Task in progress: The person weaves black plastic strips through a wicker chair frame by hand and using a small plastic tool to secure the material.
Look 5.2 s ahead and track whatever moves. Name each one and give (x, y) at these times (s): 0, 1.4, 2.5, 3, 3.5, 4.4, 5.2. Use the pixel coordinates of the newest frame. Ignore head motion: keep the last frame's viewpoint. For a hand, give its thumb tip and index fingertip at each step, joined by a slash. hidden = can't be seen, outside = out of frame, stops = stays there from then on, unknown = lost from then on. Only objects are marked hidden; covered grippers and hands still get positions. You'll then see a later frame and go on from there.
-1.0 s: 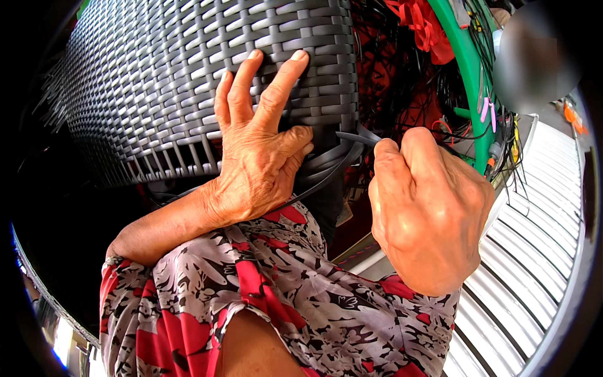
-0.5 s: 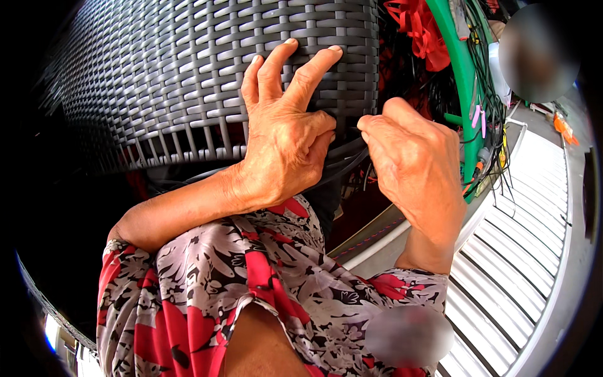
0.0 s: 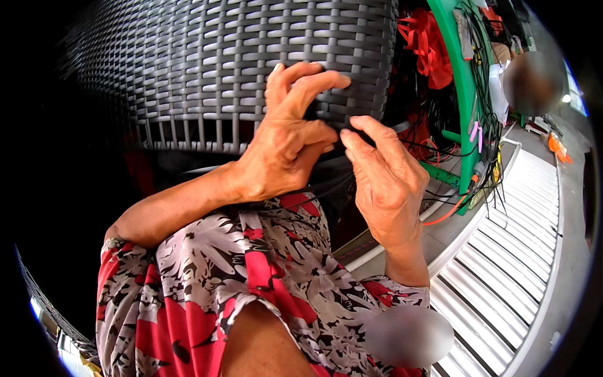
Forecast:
black plastic weaving strip: (343, 132) (373, 116) (332, 108) (315, 118) (319, 103) (284, 111) (283, 102)
left hand: (321, 144)/(326, 142) (330, 123)/(332, 109) (293, 109)/(295, 104) (286, 113)/(291, 102) (298, 109)/(297, 106) (269, 113)/(272, 109) (261, 113)/(264, 107)
right hand: (357, 148)/(353, 129) (380, 126)/(383, 122) (344, 109)/(340, 103) (331, 115)/(328, 110) (340, 112)/(344, 111) (297, 116)/(295, 107) (297, 110)/(303, 115)

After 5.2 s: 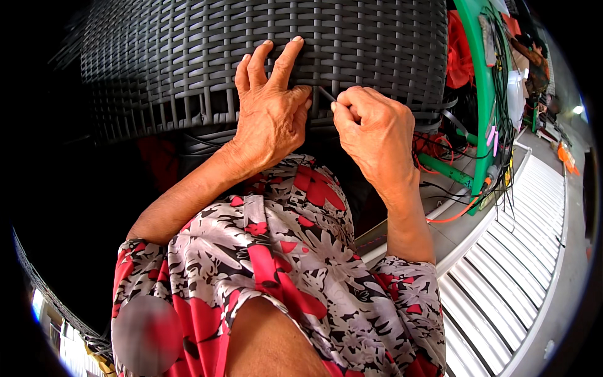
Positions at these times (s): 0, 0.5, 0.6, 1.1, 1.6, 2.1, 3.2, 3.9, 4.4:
black plastic weaving strip: (327, 95) (312, 94) (306, 108) (281, 102) (272, 92) (244, 114) (218, 103) (186, 124) (189, 106)
left hand: (299, 104)/(302, 98) (294, 100)/(297, 95) (286, 108)/(291, 103) (261, 107)/(265, 98) (263, 98)/(269, 89) (227, 120)/(227, 116) (194, 114)/(192, 104) (172, 127)/(162, 128) (177, 116)/(175, 103)
right hand: (341, 105)/(347, 110) (331, 101)/(331, 95) (322, 103)/(318, 90) (292, 97)/(298, 97) (285, 93)/(288, 94) (260, 99)/(254, 88) (230, 111)/(237, 107) (205, 117)/(192, 104) (200, 112)/(203, 111)

